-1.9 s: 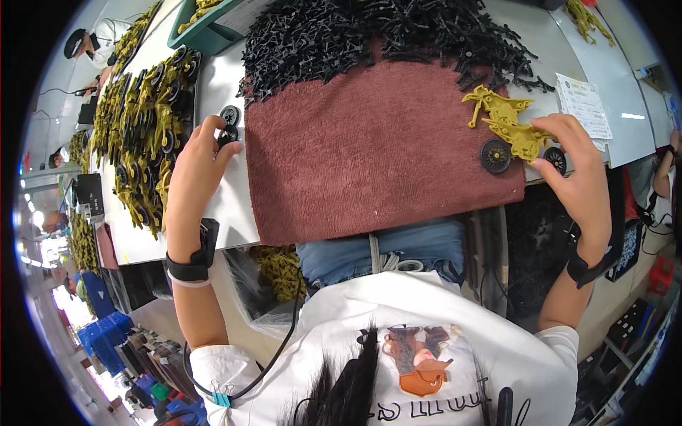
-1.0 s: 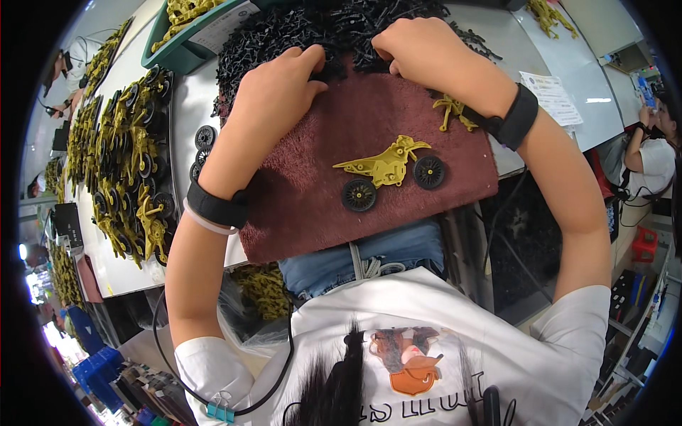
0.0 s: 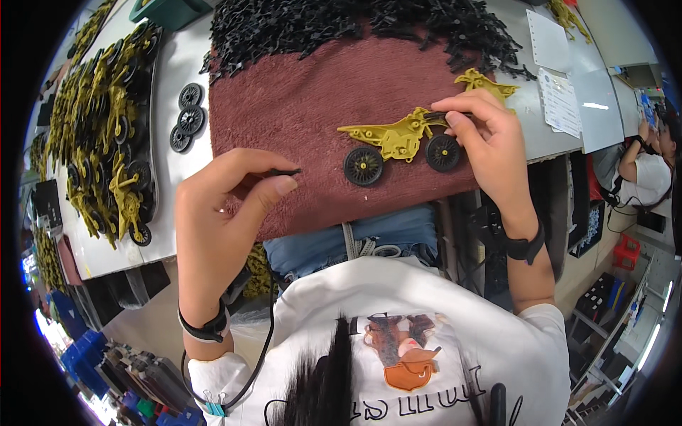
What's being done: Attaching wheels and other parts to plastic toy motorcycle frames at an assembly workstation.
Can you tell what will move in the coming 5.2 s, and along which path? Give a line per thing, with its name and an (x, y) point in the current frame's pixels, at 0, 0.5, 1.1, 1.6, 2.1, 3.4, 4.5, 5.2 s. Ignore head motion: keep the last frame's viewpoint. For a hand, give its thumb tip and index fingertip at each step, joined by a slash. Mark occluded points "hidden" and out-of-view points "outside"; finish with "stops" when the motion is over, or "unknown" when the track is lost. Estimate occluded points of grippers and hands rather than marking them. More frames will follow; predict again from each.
yellow motorcycle frame half: (485, 86) (485, 86) (485, 86) (485, 86) (485, 86) (485, 86) hidden (495, 102)
black toy handlebar: (436, 114) (408, 128) (389, 131) (395, 130) (373, 151) (383, 150) (334, 132) (337, 124)
small black toy kickstand: (281, 173) (292, 211) hidden hidden (285, 215) (322, 195) hidden (326, 199)
left hand: (282, 181)/(281, 168) (303, 221)/(306, 192) (279, 213)/(268, 211) (298, 237)/(289, 234) (296, 219)/(289, 218) (330, 204)/(311, 216) (340, 194)/(323, 210) (269, 210)/(264, 202)
right hand: (451, 114)/(440, 105) (431, 126)/(411, 118) (397, 131)/(382, 126) (390, 141)/(395, 126) (374, 161)/(377, 143) (388, 161)/(382, 144) (340, 132)/(347, 107) (487, 142)/(496, 82)

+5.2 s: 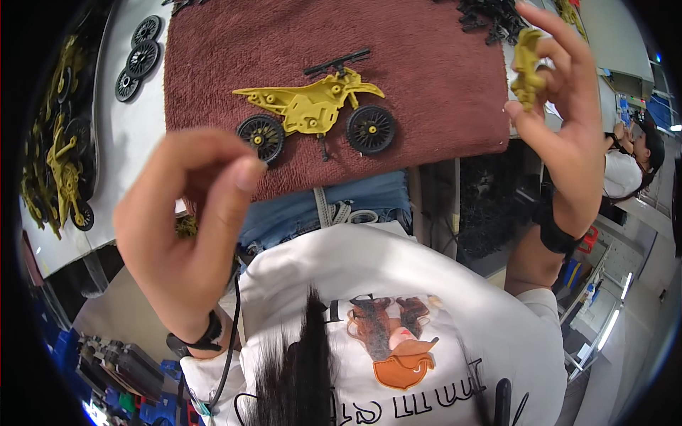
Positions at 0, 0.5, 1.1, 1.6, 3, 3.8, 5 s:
yellow motorcycle frame with two wheels: (311, 108) (311, 108) (308, 114) (313, 114) (352, 97) (210, 137) hidden
yellow motorcycle frame half: (526, 70) (318, 105) (311, 107) (316, 108) (366, 108) (227, 134) hidden
black toy handlebar: (337, 62) (337, 62) (339, 64) (345, 68) (408, 111) (283, 83) hidden
left hand: (244, 162)/(236, 152) (264, 148)/(276, 85) (257, 139)/(280, 86) (261, 143)/(282, 89) (320, 171)/(293, 126) (190, 189)/(176, 135) unknown
right hand: (506, 109)/(526, 52) (349, 118)/(356, 27) (359, 114)/(354, 85) (340, 121)/(355, 81) (365, 144)/(373, 66) (264, 218)/(282, 94) (404, 107)/(407, 89)

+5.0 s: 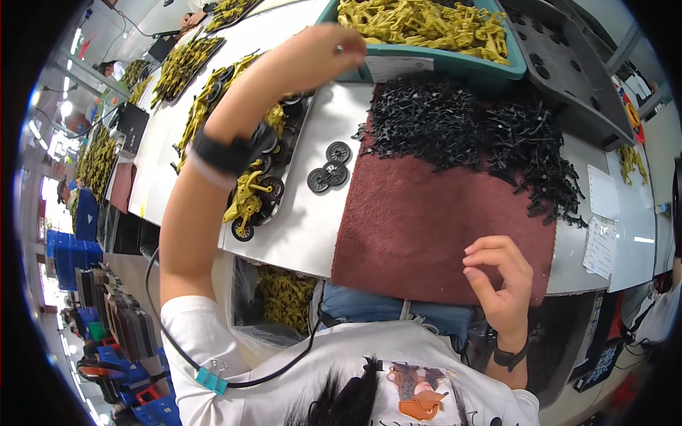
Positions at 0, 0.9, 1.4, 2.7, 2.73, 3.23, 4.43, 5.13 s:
yellow motorcycle frame half: hidden outside (463, 246) (377, 223) stops
yellow motorcycle frame half: hidden outside (483, 254) (385, 262) (386, 262) (395, 258) (395, 258) (387, 254)
yellow motorcycle frame half: hidden hidden hidden hidden hidden hidden (496, 263) (449, 222)
yellow motorcycle frame half: hidden hidden hidden hidden hidden hidden (355, 249) (426, 269)
left hand: (360, 62)/(360, 49) outside (482, 289)/(471, 239) (357, 66)/(363, 54) (370, 49)/(371, 36) (359, 32)/(336, 30) (337, 208)/(377, 233) (393, 276)/(394, 250)
right hand: (469, 270)/(472, 262) (503, 266)/(509, 258) (448, 304)/(479, 270) (414, 285)/(421, 278) (418, 285)/(425, 278) (485, 277)/(490, 270) (519, 268)/(525, 265) (448, 265)/(454, 238)

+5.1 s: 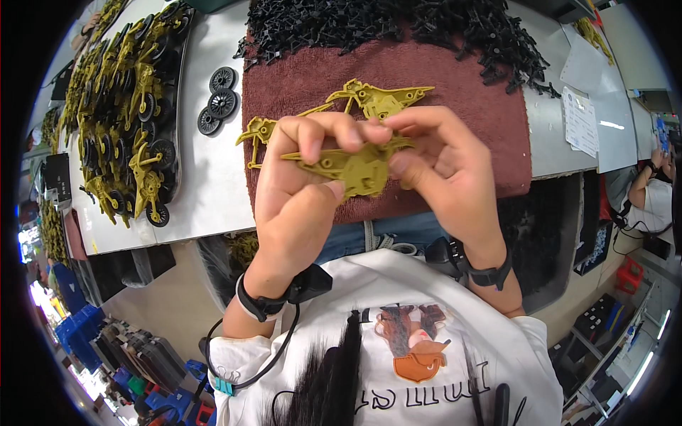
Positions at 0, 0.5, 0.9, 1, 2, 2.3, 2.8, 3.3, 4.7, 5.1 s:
yellow motorcycle frame half: (264, 132) (273, 131) (283, 136) (283, 136) (283, 136) (283, 136) (283, 136) (283, 136) (269, 140) (285, 134)
yellow motorcycle frame half: (314, 167) (313, 167) (304, 181) (304, 181) (304, 181) (304, 181) (304, 181) (304, 181) (271, 174) (302, 177)
yellow motorcycle frame half: (362, 170) (386, 161) (393, 165) (398, 161) (398, 161) (398, 161) (398, 161) (398, 161) (392, 151) (383, 163)
yellow motorcycle frame half: hidden hidden hidden hidden (473, 106) (458, 221) (418, 212) (333, 171) (473, 104) (476, 103)
yellow motorcycle frame half: hidden hidden hidden hidden (443, 115) (430, 219) (402, 217) (403, 228) (472, 156) (472, 156)
left hand: (317, 193)/(303, 156) (336, 175)/(324, 111) outside outside (453, 167)/(518, 101) (448, 270)/(487, 169) (430, 227)/(420, 194) (316, 176)/(317, 145) (403, 167)/(397, 92) outside
right hand: (398, 161)/(397, 123) (418, 156)/(425, 139) (436, 160)/(441, 144) (434, 162)/(439, 147) (454, 227)/(487, 144) (434, 263)/(455, 228) (425, 249)/(428, 231) (473, 205)/(479, 198) (468, 107)/(475, 90) (484, 127)/(493, 99)

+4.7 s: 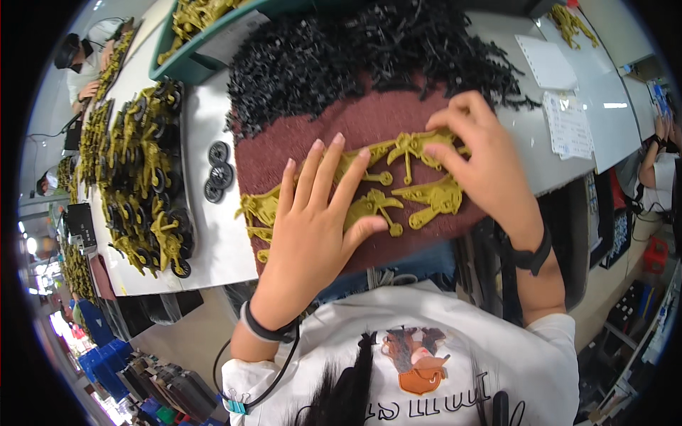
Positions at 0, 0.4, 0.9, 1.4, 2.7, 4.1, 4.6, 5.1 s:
yellow motorcycle frame half: (264, 241) (289, 241) stops
yellow motorcycle frame half: (365, 207) (358, 219) stops
yellow motorcycle frame half: hidden hidden hidden (429, 181) (307, 277) (515, 130) (487, 134) (495, 137)
yellow motorcycle frame half: hidden hidden hidden (456, 191) (516, 264) (511, 175) stops
left hand: (377, 219)/(361, 152) outside outside (494, 289)/(434, 132) (301, 292)/(338, 247) (380, 247)/(383, 213) (181, 186)/(178, 159) (216, 182)/(218, 139)
right hand: (434, 149)/(440, 130) (448, 169)/(453, 139) (503, 182)/(506, 162) (420, 277)/(461, 213) (539, 249)/(547, 245) (542, 139)/(536, 122) (518, 170)/(516, 146) outside

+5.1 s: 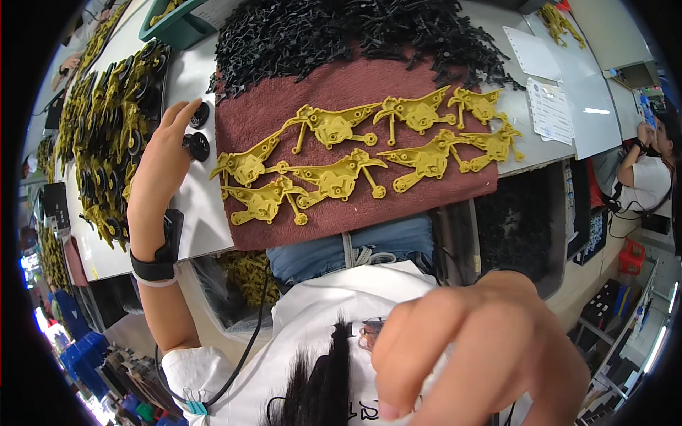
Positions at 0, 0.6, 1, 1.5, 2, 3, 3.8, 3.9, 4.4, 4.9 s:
black spoked toy wheel: (199, 114) (201, 122) (181, 120) (188, 156) (201, 167) (200, 188) (215, 227) (219, 230) (307, 225) (296, 227)
black spoked toy wheel: (198, 147) (214, 165) (214, 165) (214, 165) (210, 167) (208, 186) (235, 221) stops
black spoked toy wheel: (192, 156) (192, 156) (192, 156) (190, 160) (205, 170) (204, 189) (219, 226) (222, 227) (310, 224) (306, 222)
left hand: (192, 146)/(198, 100) (208, 134)/(204, 105) (186, 136)/(182, 110) (191, 177)/(191, 144) (202, 185)/(210, 151) (214, 201)/(203, 166) (237, 242)/(221, 205) (236, 243)/(218, 206) (312, 247)/(312, 207) (305, 247)/(298, 200)
right hand: outside/(444, 423) (459, 425)/outside (462, 356)/(483, 388) (456, 295)/(465, 301) (468, 245)/(461, 256) (460, 226)/(442, 226) (456, 230)/(436, 227) (458, 230)/(437, 226) (458, 227)/(451, 227) (469, 224)/(460, 222)

